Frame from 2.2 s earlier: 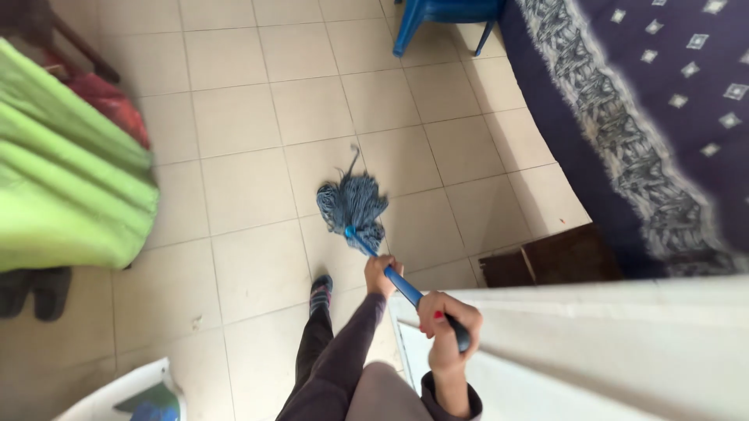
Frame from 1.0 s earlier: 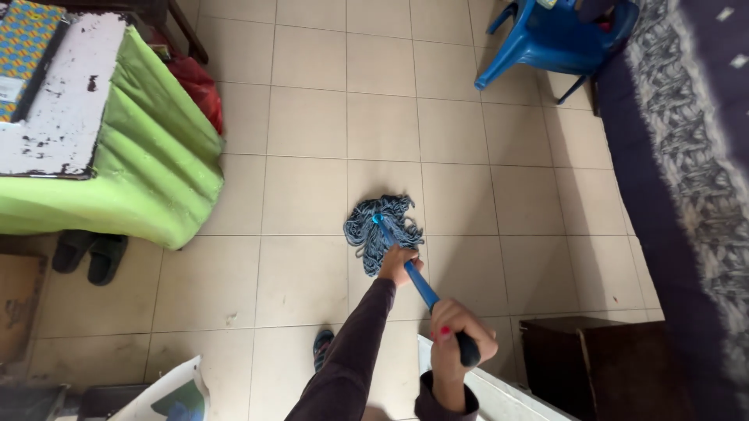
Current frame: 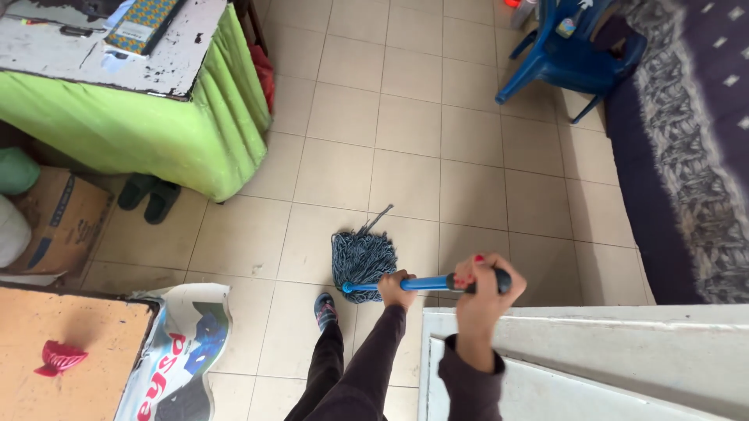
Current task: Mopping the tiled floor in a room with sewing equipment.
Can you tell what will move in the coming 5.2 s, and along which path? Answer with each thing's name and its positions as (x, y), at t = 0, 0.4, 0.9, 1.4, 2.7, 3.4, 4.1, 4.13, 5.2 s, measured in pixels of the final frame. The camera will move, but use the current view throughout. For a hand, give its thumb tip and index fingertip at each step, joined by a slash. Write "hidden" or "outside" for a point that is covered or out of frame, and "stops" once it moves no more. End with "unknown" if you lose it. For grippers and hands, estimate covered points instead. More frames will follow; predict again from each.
string mop with blue handle: (372, 285) (364, 211) (369, 125) (363, 178) (332, 115) (340, 172) (336, 269) (333, 263) (289, 137)
left hand: (410, 275)/(407, 282) (388, 228)/(386, 234) (389, 165)/(383, 168) (393, 201)/(389, 202) (355, 156)/(349, 157) (377, 199)/(372, 201) (372, 250)/(370, 255) (370, 247)/(368, 253) (330, 174)/(325, 176)
right hand: (477, 262)/(477, 277) (418, 226)/(424, 238) (408, 145)/(412, 158) (445, 169)/(444, 186) (354, 146)/(365, 153) (416, 165)/(423, 185) (435, 203)/(446, 230) (432, 200)/(441, 221) (317, 148)/(327, 154)

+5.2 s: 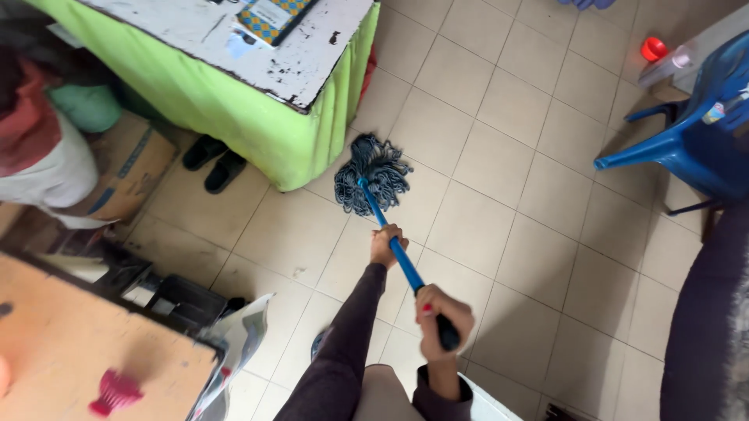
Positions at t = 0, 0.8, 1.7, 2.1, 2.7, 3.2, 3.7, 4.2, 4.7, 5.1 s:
string mop with blue handle: (380, 218) (307, 405) (322, 199) (306, 244) (189, 292) (140, 343) (184, 383) (182, 362) (245, 354) (316, 402)
left hand: (404, 242)/(398, 243) (367, 346)/(362, 352) (358, 220)/(353, 220) (367, 252)/(363, 252) (262, 283)/(258, 285) (229, 318)/(225, 317) (263, 333)/(259, 334) (250, 320)/(251, 327) (302, 319)/(278, 314) (353, 338)/(349, 346)
right hand: (422, 303)/(432, 315) outside (365, 265)/(371, 273) (428, 265)/(435, 291) (297, 313)/(297, 321) (224, 392)/(240, 408) outside outside outside outside

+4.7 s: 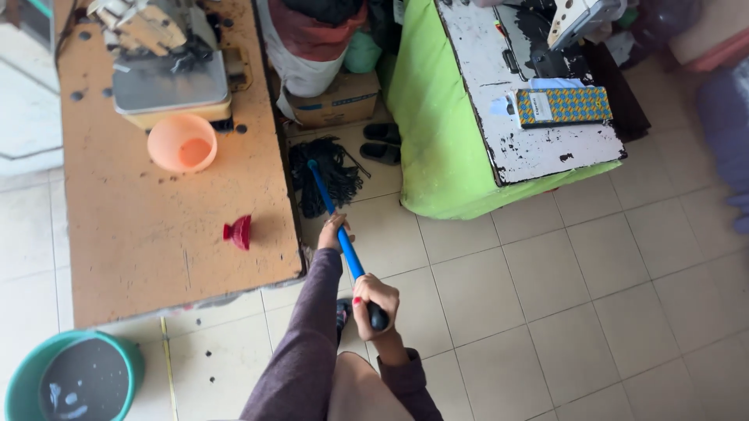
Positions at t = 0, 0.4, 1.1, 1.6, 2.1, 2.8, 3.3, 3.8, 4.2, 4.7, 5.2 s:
string mop with blue handle: (330, 207) (337, 280) (346, 204) (343, 192) (354, 283) (335, 190) (336, 210) (363, 313) (345, 222) (349, 150) (358, 260)
left hand: (353, 237)/(347, 217) (372, 284)/(364, 286) (371, 229)/(362, 219) (375, 220)/(366, 212) (390, 276)/(383, 282) (366, 214)/(362, 212) (370, 229)/(359, 229) (402, 300)/(393, 309) (376, 234)/(367, 241) (373, 181)/(366, 181) (394, 262)/(384, 265)
right hand: (358, 297)/(367, 306) (366, 380)/(382, 388) (373, 286)/(384, 295) (374, 255)/(378, 261) (388, 384)/(405, 384) (361, 257)/(375, 277) (354, 282)/(357, 293) (403, 400)/(414, 413) (376, 291)/(388, 311) (372, 204)/(374, 219) (398, 325)/(401, 340)

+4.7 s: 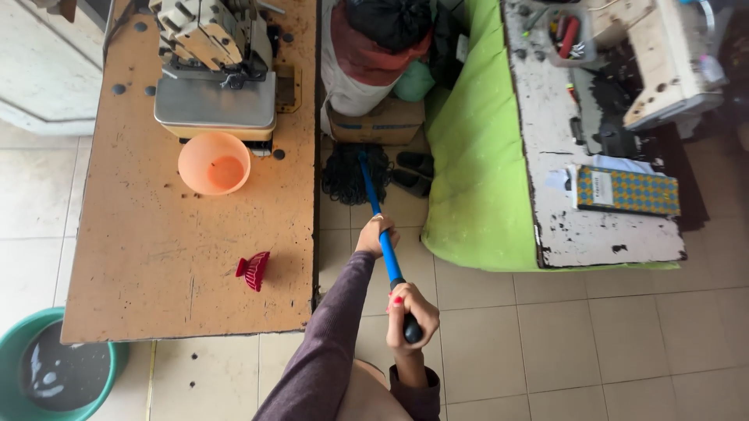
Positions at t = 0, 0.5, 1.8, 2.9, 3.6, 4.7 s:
string mop with blue handle: (376, 208) (370, 350) (390, 236) (377, 416) (432, 256) (446, 245)
left hand: (396, 235)/(389, 234) (409, 338)/(396, 339) (409, 256)/(406, 250) (406, 394)/(396, 401) (432, 281)/(427, 281) (448, 285)/(441, 280)
right hand: (399, 297)/(398, 316) outside (393, 350)/(401, 362) outside (417, 356)/(419, 370) (438, 331)/(444, 348)

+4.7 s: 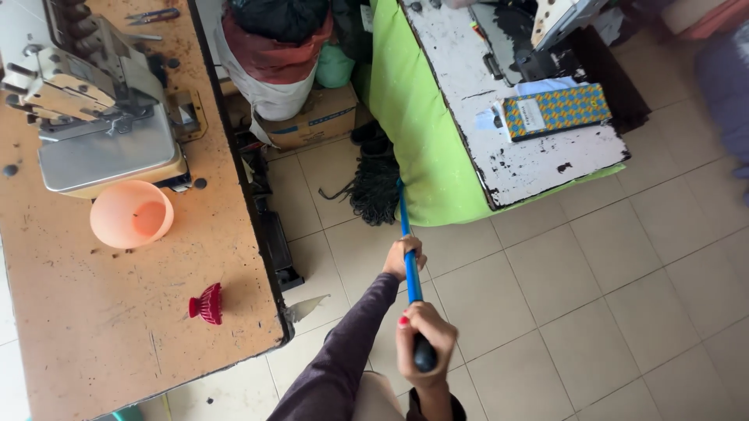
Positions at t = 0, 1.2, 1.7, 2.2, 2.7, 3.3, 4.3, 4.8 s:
string mop with blue handle: (405, 228) (441, 334) (355, 355) outside outside outside outside (115, 419)
left hand: (422, 260)/(415, 257) (447, 347)/(439, 339) (396, 363)/(394, 360) outside/(288, 416) outside/(234, 411) (208, 412)/(200, 402) (213, 410)/(202, 399) (206, 410)/(198, 398)
right hand: (406, 317)/(414, 331) outside outside outside outside outside outside outside

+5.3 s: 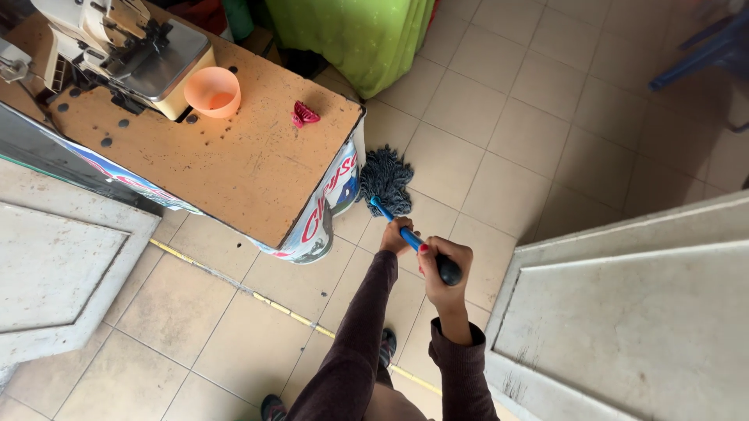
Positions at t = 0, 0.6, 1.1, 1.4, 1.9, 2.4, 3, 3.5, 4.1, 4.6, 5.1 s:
string mop with blue handle: (387, 214) (317, 323) (318, 309) (341, 270) (338, 287) (323, 372) (377, 263) (361, 256) (357, 379) (403, 253) (410, 258)
left hand: (418, 235)/(409, 232) (387, 294)/(373, 306) (357, 305)/(353, 308) (369, 281)/(362, 283) (392, 286)/(382, 289) (387, 338)/(375, 349) (399, 276)/(389, 279) (400, 266)/(396, 267) (412, 339)/(402, 350) (417, 268)/(409, 273) (423, 285)/(418, 278)
right hand: (424, 245)/(433, 266) (400, 334)/(400, 366) outside (327, 374)/(330, 391) (411, 327)/(406, 354) (447, 383)/(438, 416) (390, 334)/(383, 347) (414, 281)/(406, 300) (465, 379)/outside (402, 329)/(402, 353) (413, 345)/(406, 352)

